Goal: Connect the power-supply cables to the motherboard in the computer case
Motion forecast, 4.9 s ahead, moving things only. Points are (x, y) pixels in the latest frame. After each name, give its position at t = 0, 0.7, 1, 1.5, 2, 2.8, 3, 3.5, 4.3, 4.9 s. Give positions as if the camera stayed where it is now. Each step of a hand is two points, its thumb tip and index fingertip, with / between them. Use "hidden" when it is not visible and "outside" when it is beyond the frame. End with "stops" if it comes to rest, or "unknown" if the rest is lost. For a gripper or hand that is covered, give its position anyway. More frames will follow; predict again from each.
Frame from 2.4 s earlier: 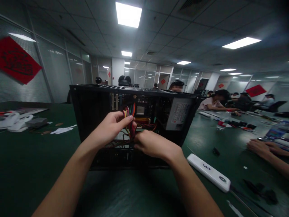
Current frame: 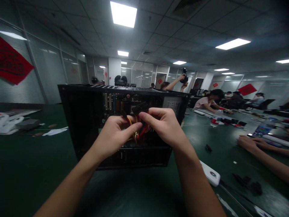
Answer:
multicolored power cable bundle with black connector: (139, 126) (134, 129) (131, 124) (132, 129) (132, 129) (130, 127) (132, 128) (136, 132) (143, 131) (142, 132)
left hand: (141, 125)/(140, 130) (139, 127)/(138, 132) (139, 127)/(138, 129) (140, 126)/(139, 134) (138, 125)/(141, 126) (144, 133)/(141, 135) (143, 133)/(142, 135) (138, 132)/(136, 136) (140, 130)/(146, 126) (140, 133)/(143, 134)
right hand: (138, 115)/(146, 127) (134, 114)/(143, 128) (134, 120)/(138, 129) (135, 118)/(143, 130) (134, 120)/(142, 132) (134, 120)/(146, 131) (132, 121)/(138, 129) (130, 125)/(132, 123) (136, 117)/(140, 121) (135, 116)/(136, 120)

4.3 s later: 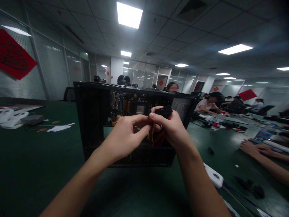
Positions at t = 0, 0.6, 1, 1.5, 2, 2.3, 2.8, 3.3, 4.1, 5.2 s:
multicolored power cable bundle with black connector: (156, 128) (155, 129) (154, 129) (153, 131) (156, 130) (151, 131) (151, 129) (151, 131) (153, 130) (149, 132)
left hand: (153, 127)/(158, 124) (153, 131)/(155, 132) (145, 126)/(146, 127) (149, 125)/(151, 126) (152, 126)/(156, 137) (144, 118)/(145, 118) (144, 123)/(144, 123) (150, 130)/(148, 135) (151, 131)/(147, 138) (148, 126)/(140, 137)
right hand: (149, 115)/(151, 119) (149, 114)/(148, 118) (148, 112)/(150, 118) (150, 112)/(153, 117) (153, 113)/(153, 116) (156, 109)/(148, 109) (162, 107)/(145, 112) (155, 108)/(144, 115) (155, 107)/(145, 115) (152, 109)/(142, 118)

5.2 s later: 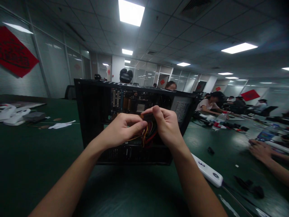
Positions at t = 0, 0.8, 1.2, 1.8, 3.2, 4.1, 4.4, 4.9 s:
multicolored power cable bundle with black connector: (149, 130) (145, 121) (138, 127) (137, 132) (137, 134) stops
left hand: (147, 124)/(140, 135) (143, 115)/(143, 119) (135, 116)/(135, 118) (133, 124)/(137, 123) (132, 128)/(133, 127) stops
right hand: (152, 107)/(142, 116) (155, 109)/(146, 104) (143, 118)/(136, 112) (144, 128)/(141, 126) (145, 131)/(142, 129) stops

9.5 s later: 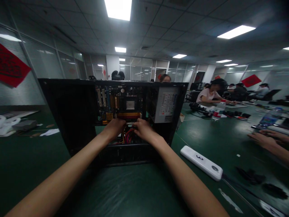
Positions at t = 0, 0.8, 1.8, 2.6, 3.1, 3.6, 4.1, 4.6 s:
multicolored power cable bundle with black connector: (128, 134) (128, 134) (128, 131) (128, 127) (127, 132) stops
right hand: (134, 131)/(132, 128) (135, 131)/(132, 128) (134, 124)/(127, 120) (134, 120)/(130, 115) (133, 126)/(130, 125) stops

